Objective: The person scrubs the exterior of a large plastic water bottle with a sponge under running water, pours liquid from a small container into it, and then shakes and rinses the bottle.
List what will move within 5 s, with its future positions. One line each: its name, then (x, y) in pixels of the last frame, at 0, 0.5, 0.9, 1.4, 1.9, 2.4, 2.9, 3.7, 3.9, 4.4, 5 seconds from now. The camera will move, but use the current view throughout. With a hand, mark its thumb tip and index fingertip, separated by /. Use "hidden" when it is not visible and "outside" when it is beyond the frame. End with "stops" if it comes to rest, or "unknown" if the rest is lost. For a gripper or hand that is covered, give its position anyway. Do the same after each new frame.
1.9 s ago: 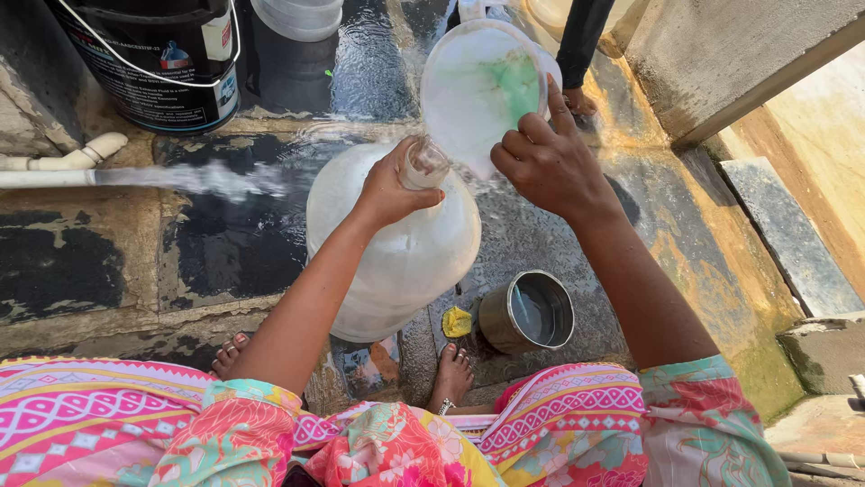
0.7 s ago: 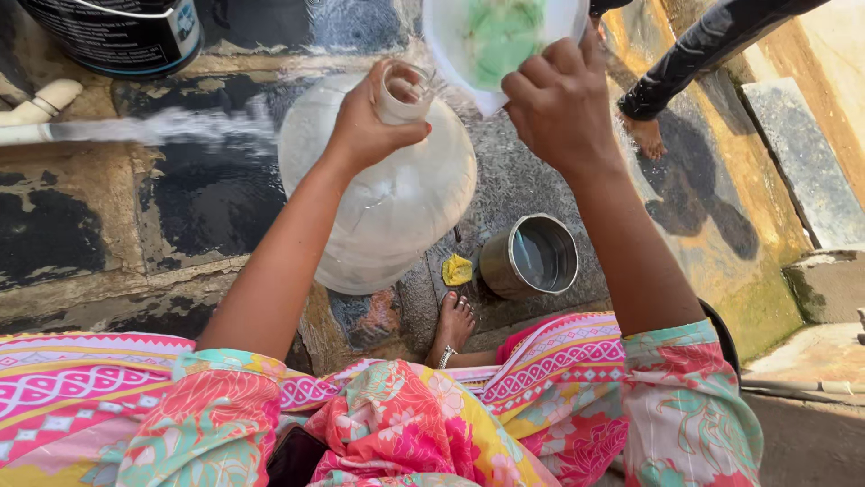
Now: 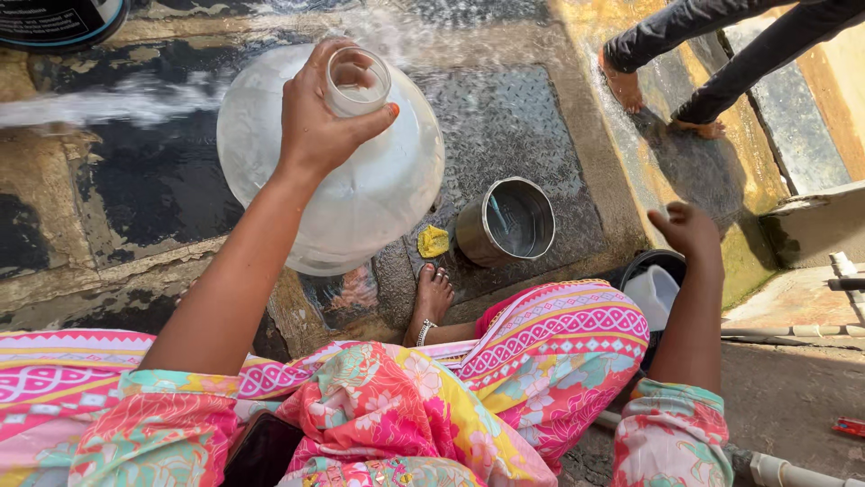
large clear plastic water bottle: (331, 160) (286, 118) (339, 165) (295, 145) (350, 86) (340, 139) (339, 46) (352, 45) (348, 66) (355, 32) (318, 94)
left hand: (390, 110)/(360, 56) (244, 57)/outside (315, 149)/(264, 33) (188, 91)/(123, 6) (105, 107)/(160, 160) (90, 89)/(115, 134) outside outside (4, 35)/(79, 92) outside outside/(42, 80)
right hand: (645, 224)/(667, 220) (410, 148)/(382, 156) (436, 163)/(401, 152) (455, 163)/(423, 159) (543, 34)/(562, 25) (524, 113)/(518, 124) (645, 85)/(569, 52) (666, 90)/(590, 48) (587, 90)/(568, 49) (635, 91)/(607, 43) (511, 128)/(515, 87)

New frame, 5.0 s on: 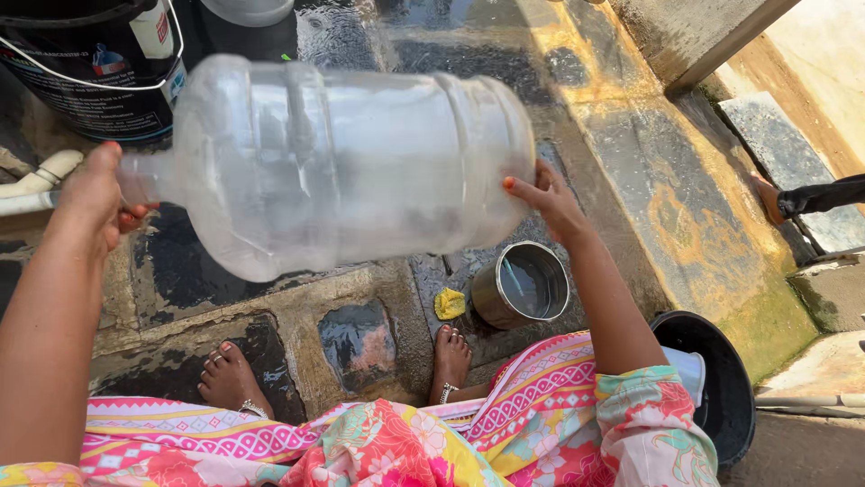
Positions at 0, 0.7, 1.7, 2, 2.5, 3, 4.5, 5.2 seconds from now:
large clear plastic water bottle: (345, 165) (356, 188) (374, 109) (353, 169) (370, 116) (368, 131) (354, 143) (351, 171)
left hand: (110, 144)/(135, 164) (129, 165)/(139, 168) (53, 109)/(78, 96) (116, 150)/(143, 180) (72, 113)/(133, 134) (96, 121)/(125, 139) (85, 120)/(114, 139) (99, 132)/(117, 152)
right hand: (510, 184)/(514, 152) (517, 178)/(512, 166) (604, 154)/(584, 105) (518, 184)/(520, 158) (589, 166)/(571, 118) (585, 162)/(563, 131) (605, 155)/(549, 133) (540, 174)/(529, 155)

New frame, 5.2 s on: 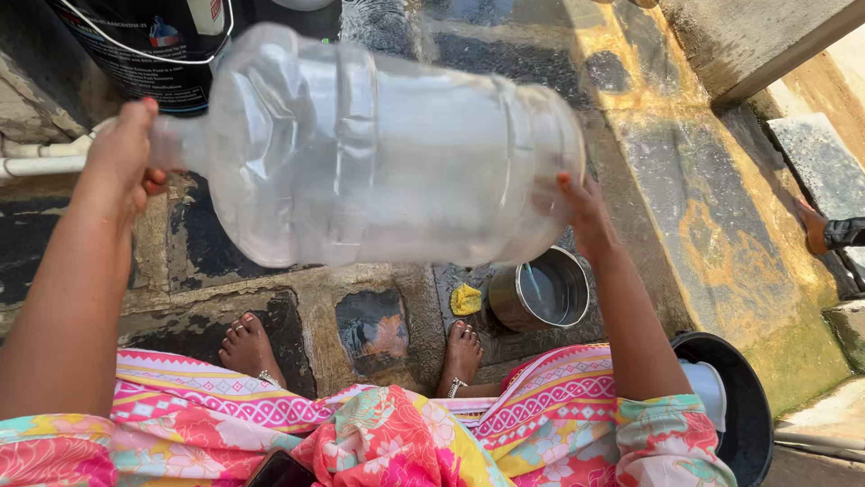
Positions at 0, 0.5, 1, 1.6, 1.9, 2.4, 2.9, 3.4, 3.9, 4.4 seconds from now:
large clear plastic water bottle: (381, 158) (387, 141) (413, 101) (396, 123) (387, 118) (386, 114) (391, 175) (392, 111) (382, 120) (390, 162)
left hand: (143, 101)/(158, 122) (145, 110)/(174, 145) (59, 66)/(116, 59) (114, 76)/(139, 95) (75, 71)/(155, 119) (109, 87)/(135, 101) (183, 129)/(188, 153) (134, 86)/(150, 99) (114, 87)/(128, 97) (165, 126)/(182, 160)
right hand: (570, 177)/(560, 157) (571, 180)/(574, 145) (666, 172)/(654, 118) (632, 168)/(607, 132) (586, 180)/(592, 133) (620, 172)/(613, 130) (565, 185)/(556, 169) (595, 175)/(595, 130) (602, 183)/(590, 149) (569, 180)/(560, 161)

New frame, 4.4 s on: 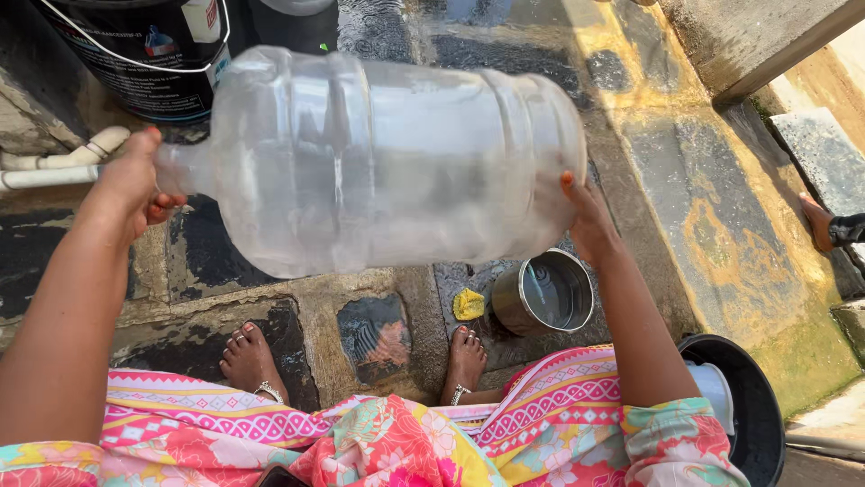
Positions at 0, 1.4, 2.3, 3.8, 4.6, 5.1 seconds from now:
large clear plastic water bottle: (385, 165) (381, 139) (406, 128) (407, 121) (409, 119) (403, 106)
left hand: (151, 131)/(170, 165) (73, 83)/(134, 122) (134, 101)/(188, 147) (147, 113)/(195, 155) (110, 89)/(170, 125) (82, 95)/(99, 85)
right hand: (571, 182)/(562, 160) (592, 179)/(585, 137) (597, 183)/(615, 127) (603, 182)/(614, 128) (626, 174)/(615, 127) (645, 181)/(633, 128)

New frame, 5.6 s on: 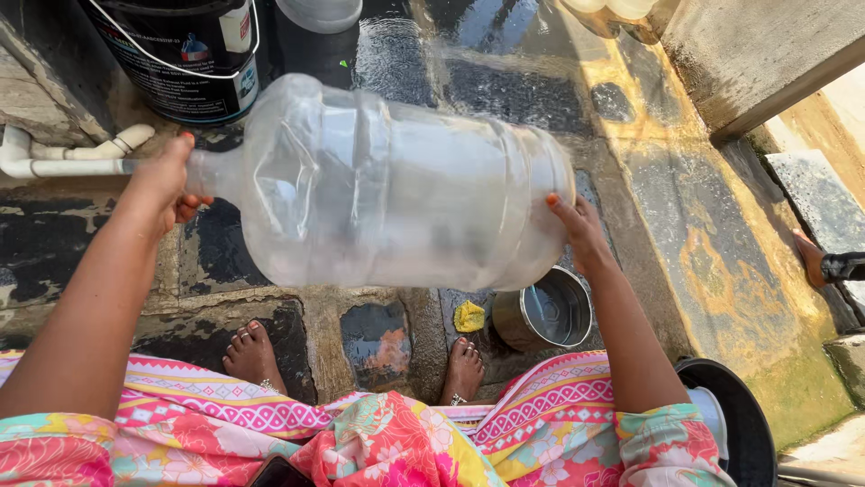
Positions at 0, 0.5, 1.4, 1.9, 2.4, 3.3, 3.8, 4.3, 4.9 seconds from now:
large clear plastic water bottle: (396, 189) (403, 152) (405, 163) (419, 111) (393, 209) (392, 196) (402, 158) (411, 129) (395, 219)
left hand: (184, 132)/(199, 158) (150, 110)/(185, 130) (181, 124)/(208, 166) (117, 72)/(145, 73) (201, 153)/(210, 185) (184, 138)/(200, 166) (172, 113)/(190, 134) (160, 106)/(175, 97) (220, 167)/(224, 198)
right hand: (557, 199)/(558, 184) (628, 193)/(598, 152) (573, 206)/(589, 167) (638, 191)/(643, 142) (545, 205)/(551, 201) (548, 210)/(559, 184) (584, 208)/(595, 164) (613, 197)/(620, 159) (540, 207)/(551, 206)

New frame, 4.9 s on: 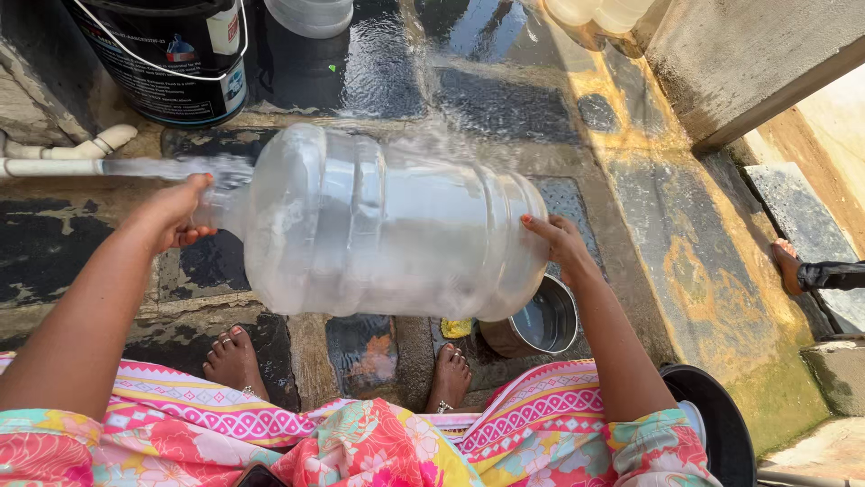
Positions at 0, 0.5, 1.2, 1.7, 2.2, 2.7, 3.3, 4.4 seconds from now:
large clear plastic water bottle: (385, 226) (413, 115) (398, 111) (380, 203) (392, 126) (379, 187) (371, 176) (337, 204)
left hand: (206, 171)/(210, 202) (117, 94)/(153, 81) (64, 65)/(109, 74) (173, 147)/(184, 180) (80, 65)/(140, 90) (171, 137)/(174, 156) (175, 114)/(174, 124) (360, 177)/(318, 132)
right hand: (529, 216)/(540, 214) (629, 207)/(628, 149) (626, 202)/(621, 150) (540, 201)/(546, 194) (635, 198)/(610, 149) (552, 201)/(547, 189) (538, 202)/(544, 185) (488, 275)/(501, 250)

